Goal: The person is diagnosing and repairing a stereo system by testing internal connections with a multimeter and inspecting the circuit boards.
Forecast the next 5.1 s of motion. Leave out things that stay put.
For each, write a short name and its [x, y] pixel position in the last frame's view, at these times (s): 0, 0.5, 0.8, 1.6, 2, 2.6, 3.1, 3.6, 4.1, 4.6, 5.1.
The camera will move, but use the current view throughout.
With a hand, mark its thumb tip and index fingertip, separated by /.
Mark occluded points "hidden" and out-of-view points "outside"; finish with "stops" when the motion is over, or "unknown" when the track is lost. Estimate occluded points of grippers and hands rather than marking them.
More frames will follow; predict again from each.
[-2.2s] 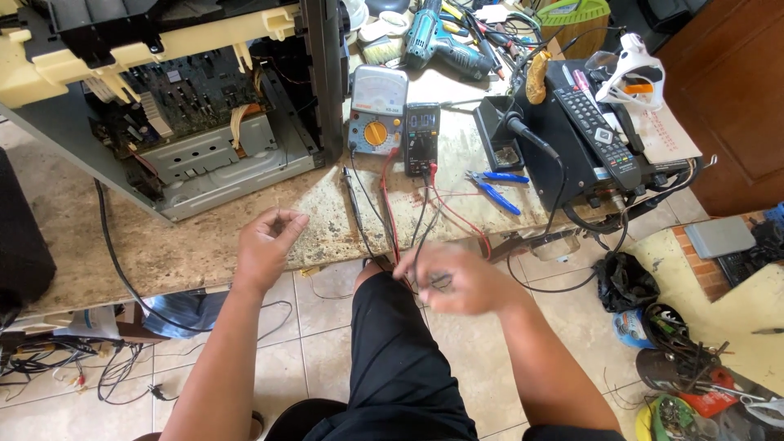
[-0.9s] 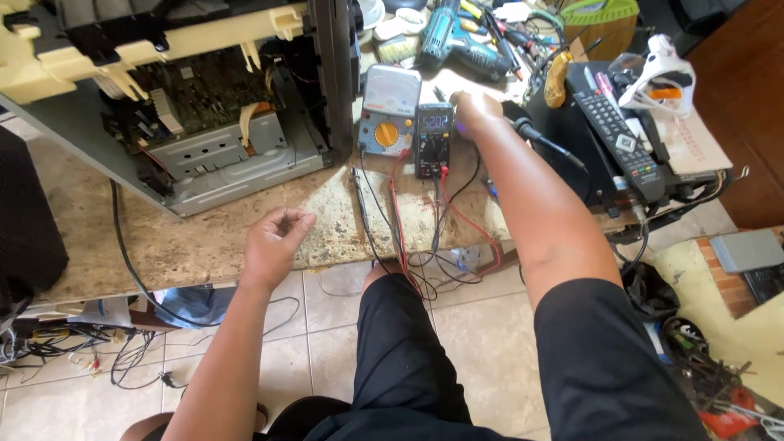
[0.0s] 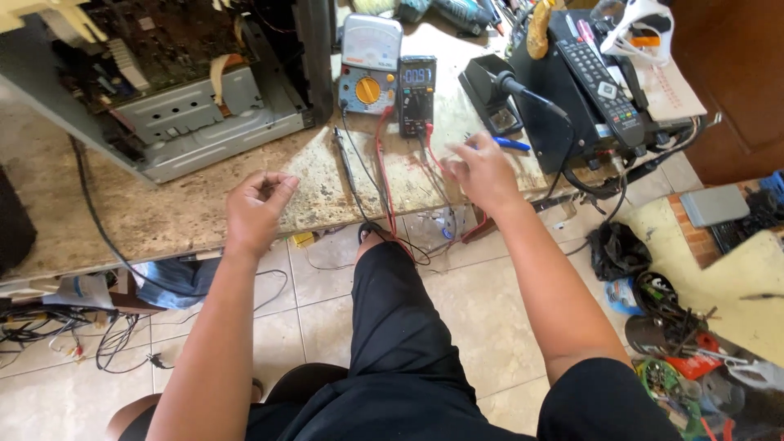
black multimeter probe: hidden hidden hidden hidden hidden hidden hidden hidden hidden [768, 271] [466, 118]
red multimeter probe: hidden hidden hidden hidden hidden hidden hidden hidden hidden [770, 265] [472, 112]
small electronic component with wire leads: [276, 179] [272, 177] [275, 180] [273, 179] [279, 183] [366, 229] [418, 247] [410, 241] [407, 235] [349, 212] [297, 177]
thin loop of solder wire: hidden hidden hidden [426, 211] [467, 93] [464, 118] stops
left hand: [298, 181]/[292, 181] [300, 180]/[294, 181] [300, 181]/[293, 182] [300, 181]/[295, 181] [297, 182]/[294, 186] [379, 228]/[377, 226] [429, 255]/[428, 257] [427, 244]/[423, 251] [423, 238]/[420, 247] [368, 209]/[370, 214] [315, 176]/[314, 177]
right hand: [455, 166]/[451, 155] [448, 161]/[448, 164] [433, 195]/[429, 192] [424, 205]/[426, 207] [473, 96]/[476, 90] [426, 240]/[460, 231] [412, 259]/[405, 261] [505, 333]/[507, 328] unknown

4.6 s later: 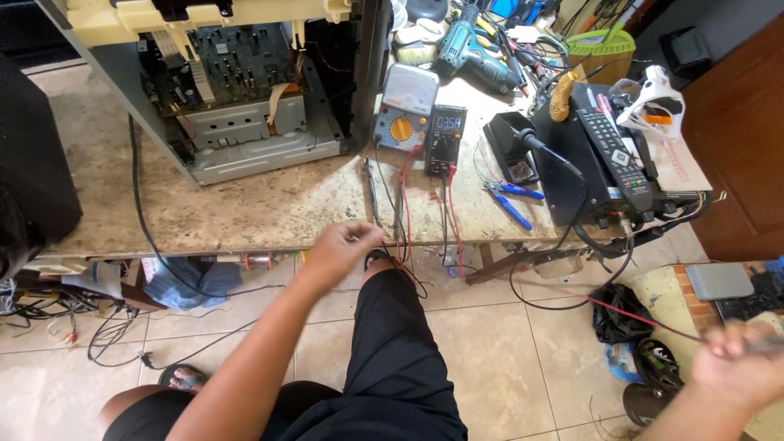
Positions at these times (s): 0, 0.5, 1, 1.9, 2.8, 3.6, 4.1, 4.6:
black multimeter probe: [762, 347] [484, 163] [459, 136] [356, 218] [366, 215] [350, 219] [351, 225] [349, 230]
red multimeter probe: [764, 342] [490, 158] [463, 126] [367, 212] [376, 209] [359, 214] [366, 213] [352, 214]
small electronic component with wire leads: [365, 233] [322, 194] [322, 193] [329, 196] [325, 195] [326, 199] [320, 199] [326, 203]
left hand: [384, 233]/[384, 238] [339, 196]/[337, 197] [337, 194]/[337, 195] [340, 200]/[337, 189] [335, 197]/[332, 193] [331, 198]/[330, 196] [325, 201]/[325, 199] [328, 206]/[329, 202]
right hand: outside/[769, 325] [464, 178]/[468, 179] [444, 145]/[448, 147] [362, 234]/[359, 235] [369, 225]/[367, 235] [353, 231]/[357, 233] [364, 226]/[364, 220] [344, 210]/[336, 200]

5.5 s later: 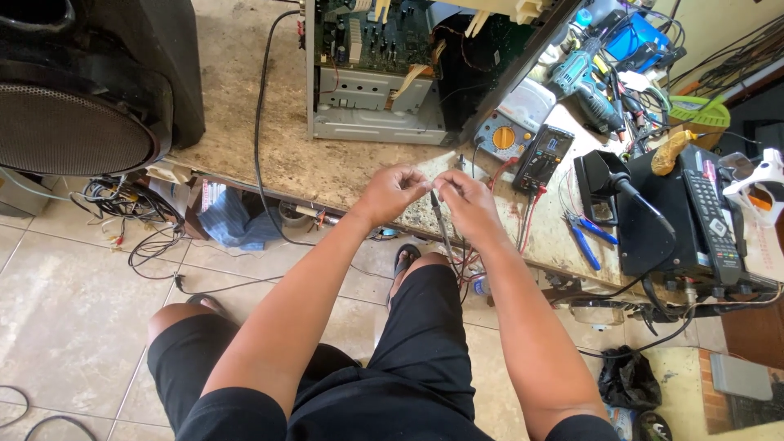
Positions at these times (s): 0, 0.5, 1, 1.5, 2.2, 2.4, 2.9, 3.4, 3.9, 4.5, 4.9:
black multimeter probe: [437, 213] [440, 225] [440, 220] [444, 230] stops
red multimeter probe: [456, 192] [445, 180] [453, 180] hidden hidden hidden hidden hidden hidden hidden hidden
right hand: [438, 184]/[432, 190] [423, 178]/[413, 167] [426, 176]/[415, 172] [428, 173]/[419, 170] stops

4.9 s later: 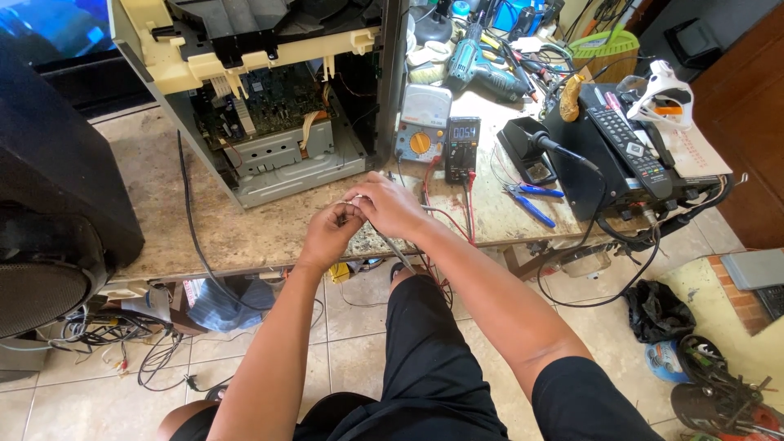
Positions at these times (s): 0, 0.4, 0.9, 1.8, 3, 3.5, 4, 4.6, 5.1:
right hand: [354, 201]/[346, 202] [354, 201]/[347, 201] [353, 202]/[346, 203] [354, 201]/[346, 203] [355, 202]/[347, 202] [356, 202]/[347, 202] [355, 202]/[347, 202] [361, 208]/[359, 209] [381, 218]/[378, 219]

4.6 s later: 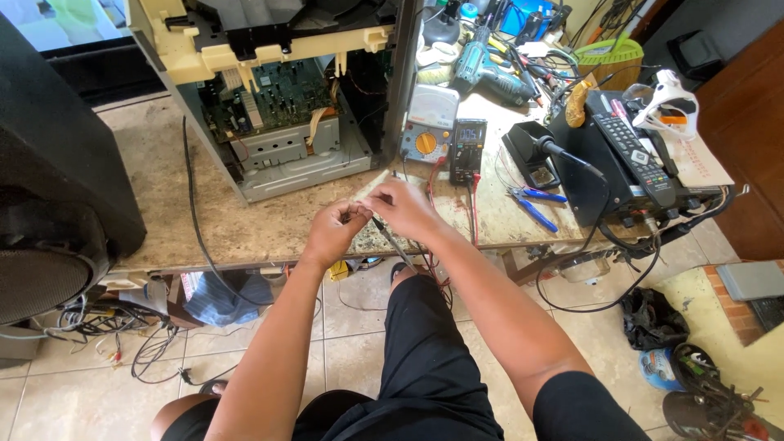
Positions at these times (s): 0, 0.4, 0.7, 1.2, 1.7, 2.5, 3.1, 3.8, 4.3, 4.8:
black multimeter probe: [390, 238] [385, 235] [384, 235] [389, 236] [397, 248] [401, 211] [394, 211] [388, 212] [389, 210] [402, 208]
red multimeter probe: [394, 203] [399, 218] [396, 236] [392, 225] [394, 225] [391, 234] [388, 231] [406, 245] [405, 242] [390, 229]
right hand: [366, 207]/[363, 208] [386, 218]/[382, 218] [369, 237]/[365, 238] [377, 223]/[375, 219] [378, 220]/[376, 218] [409, 183]/[412, 162] [380, 183]/[370, 179] [363, 211]/[354, 205] [365, 206]/[356, 206] [368, 205]/[358, 204]

